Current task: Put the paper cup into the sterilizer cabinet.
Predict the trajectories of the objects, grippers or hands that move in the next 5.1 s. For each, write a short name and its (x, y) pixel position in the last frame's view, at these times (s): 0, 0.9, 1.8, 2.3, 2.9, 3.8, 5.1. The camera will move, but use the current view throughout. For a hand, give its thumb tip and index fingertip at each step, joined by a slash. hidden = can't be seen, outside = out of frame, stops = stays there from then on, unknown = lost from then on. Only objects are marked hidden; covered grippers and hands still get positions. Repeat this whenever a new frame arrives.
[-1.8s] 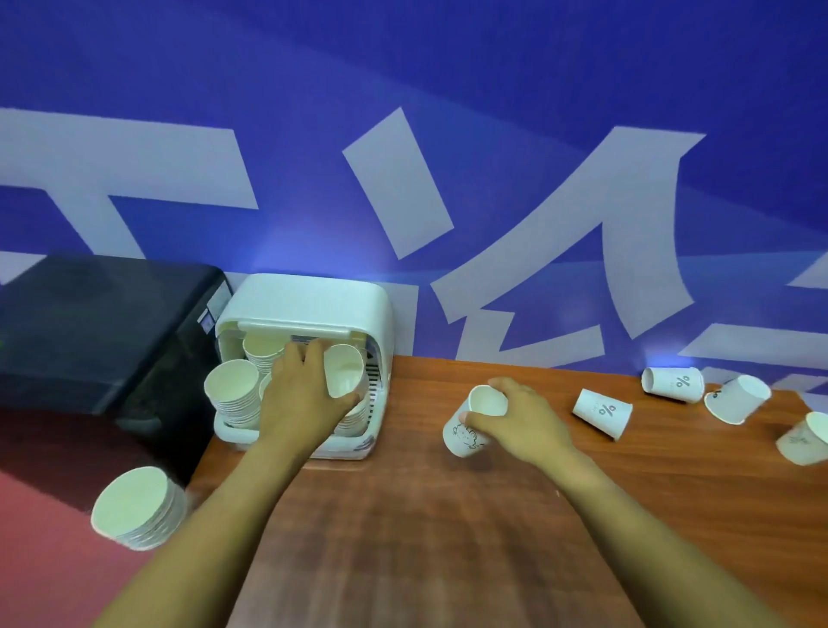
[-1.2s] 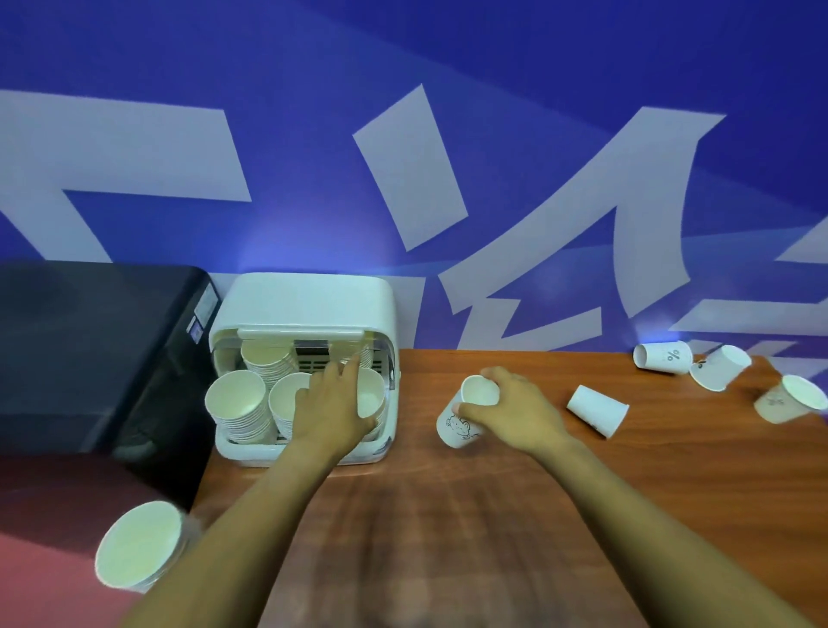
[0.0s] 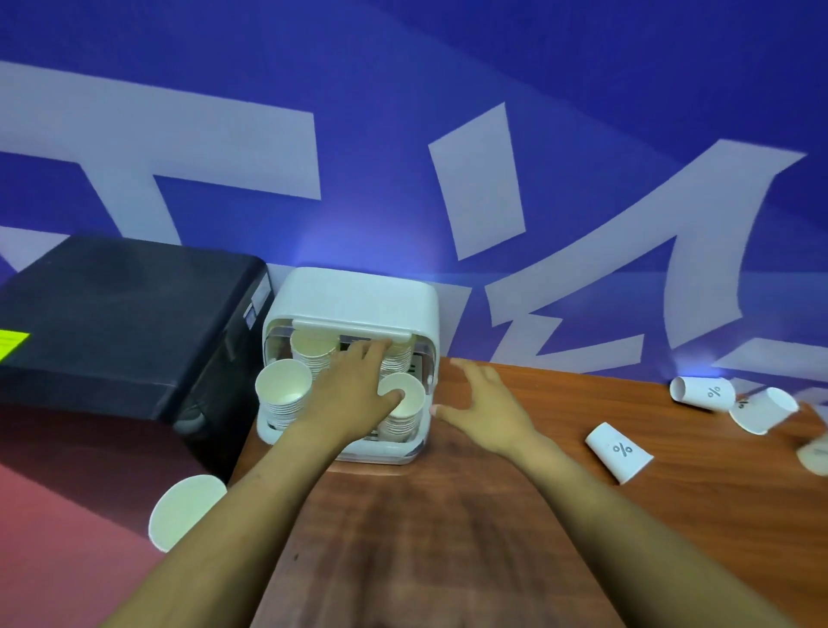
white paper cup with percent sign: (618, 452) (652, 462) (628, 449) (639, 444) (664, 421) (567, 427) (422, 390)
white paper cup with percent sign: (702, 392) (702, 392) (709, 395) (698, 410) (717, 402) (601, 439) (509, 407)
left hand: (403, 384)/(391, 332) (686, 474)/(680, 436) (646, 450)/(648, 417) (665, 452)/(651, 412) (694, 439)/(665, 394) (590, 459)/(557, 397) (435, 411)/(412, 350)
right hand: (431, 405)/(451, 353) (788, 461)/(779, 451) (735, 410)/(725, 374) (726, 415)/(716, 385) (747, 409)/(739, 386) (609, 445)/(619, 405) (505, 409)/(517, 367)

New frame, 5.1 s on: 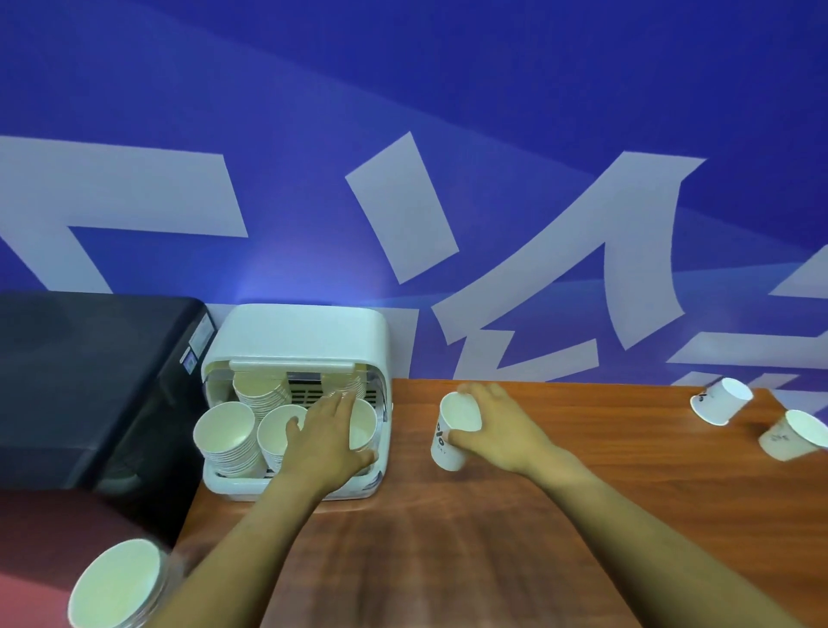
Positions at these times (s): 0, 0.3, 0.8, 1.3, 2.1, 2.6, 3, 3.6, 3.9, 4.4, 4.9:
white paper cup with percent sign: (455, 430) (426, 414) (363, 400) (353, 426) stops
white paper cup with percent sign: (721, 401) (721, 401) (721, 401) (721, 401) (721, 401) (721, 401) (721, 401) (722, 399) (712, 411) (713, 438) (673, 446)
white paper cup with small print: (793, 435) (793, 435) (793, 435) (793, 435) (793, 435) (793, 435) (793, 435) (785, 435) (784, 434) (812, 441) (759, 459)
left hand: (376, 445)/(351, 383) (363, 425)/(342, 370) (324, 412)/(306, 362) (345, 405)/(334, 358) (687, 493)/(659, 449) (718, 465)/(693, 428) (775, 438)/(744, 396) (761, 407)/(736, 365) (742, 414)/(728, 384) (766, 456)/(719, 415) (719, 491)/(694, 429)
right hand: (444, 435)/(456, 389) (412, 416)/(429, 367) (335, 420)/(358, 361) (379, 422)/(392, 382) (726, 490)/(715, 478) (789, 468)/(775, 456) (820, 448)/(799, 418) (810, 447)/(791, 395) (803, 445)/(785, 399) outside/(817, 405) (778, 483)/(768, 414)

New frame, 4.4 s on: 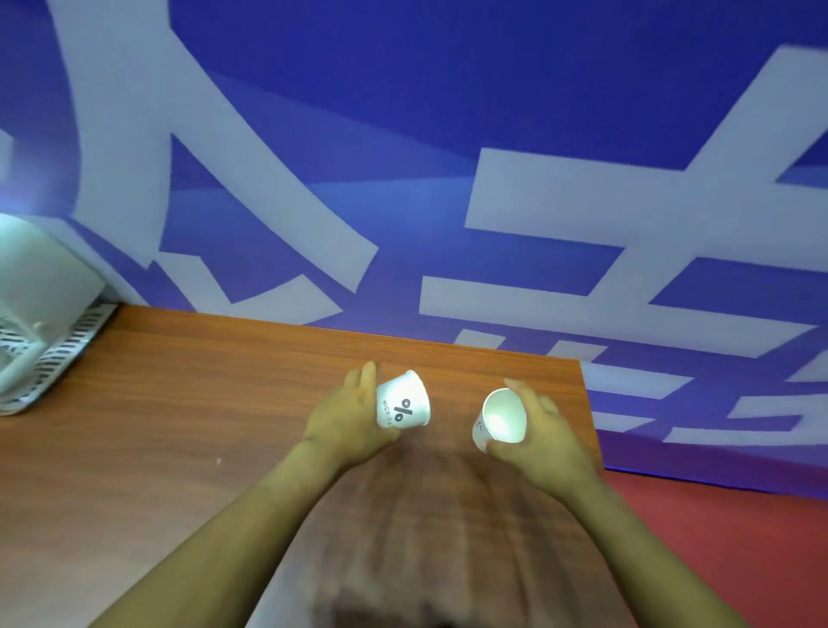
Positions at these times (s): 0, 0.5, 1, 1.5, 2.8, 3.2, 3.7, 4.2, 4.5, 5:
white paper cup with percent sign: (401, 401) (237, 397) (75, 422) outside outside outside stops
white paper cup with small print: (499, 420) (309, 422) (153, 445) outside outside outside outside outside stops
left hand: (399, 428)/(377, 373) (180, 453)/(189, 375) outside/(5, 411) outside outside outside outside outside outside outside
right hand: (484, 441)/(505, 376) (240, 453)/(298, 369) (69, 486)/(129, 392) outside outside outside outside outside outside outside

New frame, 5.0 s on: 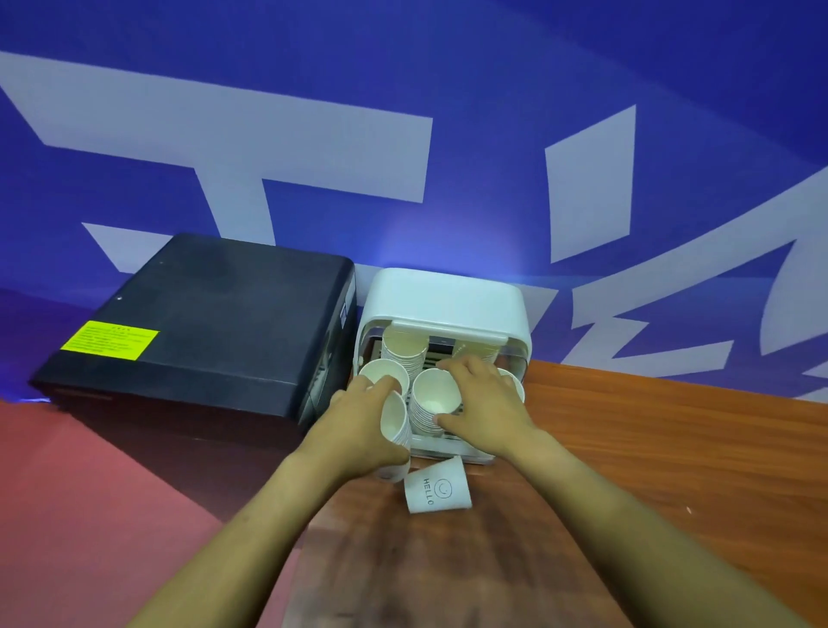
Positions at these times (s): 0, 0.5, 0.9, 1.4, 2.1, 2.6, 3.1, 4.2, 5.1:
stack of white paper cups: (392, 435) (421, 460) (414, 473) (421, 443) (413, 462) (414, 478) (407, 478) (413, 466) (437, 382)
white paper cup with HELLO smiley: (437, 487) (437, 487) (449, 485) (457, 501) (451, 499) (456, 497) (476, 442) (430, 388) hidden
stack of white paper cups: (433, 401) (433, 401) (433, 401) (433, 401) (433, 401) (433, 401) (433, 401) (427, 399) (451, 360)
stack of white paper cups: (506, 395) (506, 395) (506, 395) (506, 395) (506, 395) (506, 395) (506, 395) (506, 395) (489, 388)
left hand: (405, 449)/(402, 388) (434, 478)/(430, 415) (426, 493)/(423, 430) (432, 462)/(427, 394) (427, 473)/(424, 407) (423, 509)/(425, 430) (402, 522)/(400, 412) (427, 492)/(418, 427) (445, 419)/(436, 353)
right hand: (435, 416)/(437, 364) (490, 461)/(495, 453) (463, 506)/(466, 499) (462, 522)/(477, 495) (434, 526)/(450, 450) (438, 530)/(456, 450) (454, 471)/(476, 392) (437, 425)/(429, 360) (475, 420)/(472, 386)

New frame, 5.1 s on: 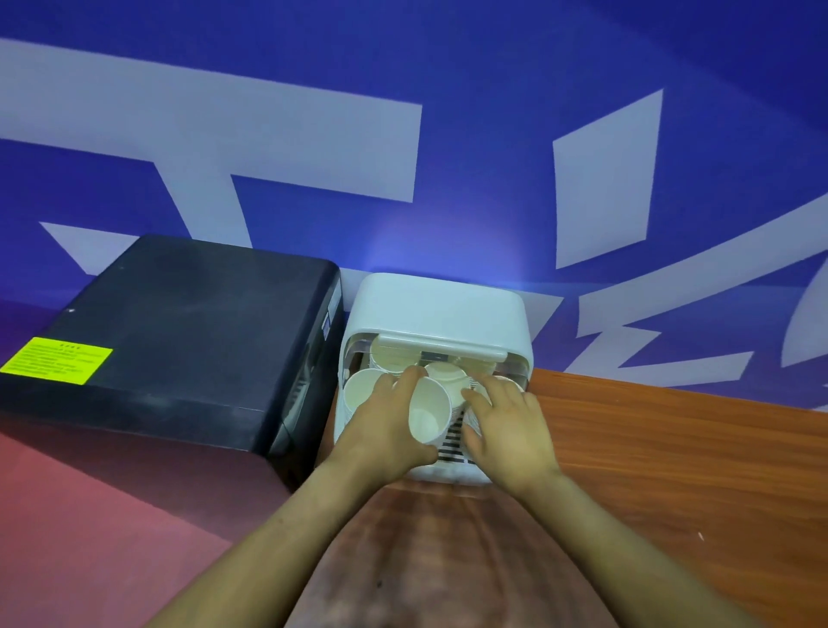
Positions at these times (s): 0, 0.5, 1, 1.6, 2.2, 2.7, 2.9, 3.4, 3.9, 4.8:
stack of white paper cups: (427, 414) (448, 421) (438, 424) (430, 422) (439, 420) (439, 420) (440, 423) (440, 402) (440, 395) (436, 402)
stack of white paper cups: (446, 382) (446, 382) (446, 382) (440, 369) (435, 361) (445, 362) stops
stack of white paper cups: (489, 408) (497, 420) (490, 424) (478, 418) (473, 422) (473, 422) (476, 426) (480, 411) (485, 401) (488, 400)
stack of white paper cups: (364, 395) (364, 395) (364, 395) (364, 395) (364, 395) (364, 395) (364, 395) (364, 395) (364, 395) (386, 385)
left hand: (437, 449)/(429, 373) (447, 446)/(441, 369) (456, 432)/(444, 364) (442, 393)/(438, 376) (446, 384)/(442, 373) (461, 411)/(452, 369) (444, 451)/(446, 387) (440, 419)/(450, 367) (433, 446)/(439, 384) (388, 403)/(399, 384)
right hand: (472, 445)/(470, 407) (501, 438)/(517, 390) (492, 438)/(501, 429) (450, 394)/(460, 374) (458, 393)/(472, 385) (463, 413)/(483, 376) (460, 449)/(488, 384) (463, 432)/(493, 379) (470, 426)/(499, 375) (487, 410)/(477, 392)

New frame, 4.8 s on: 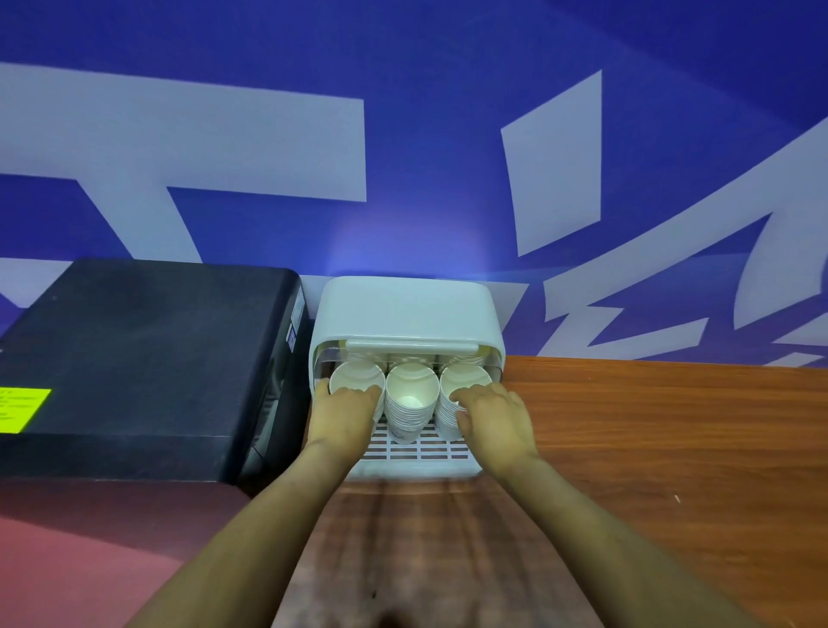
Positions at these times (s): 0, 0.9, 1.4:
stack of white paper cups: (461, 396) (458, 418) (458, 418)
stack of white paper cups: (357, 392) (356, 420) (356, 420)
clear sterilizer cabinet lid with white handle: (410, 346) (412, 380) (414, 450)
left hand: (362, 410)/(372, 389) (378, 372)/(388, 351) (365, 458)/(378, 439)
right hand: (462, 405)/(451, 387) (456, 383)/(448, 362) (459, 497)/(453, 469)

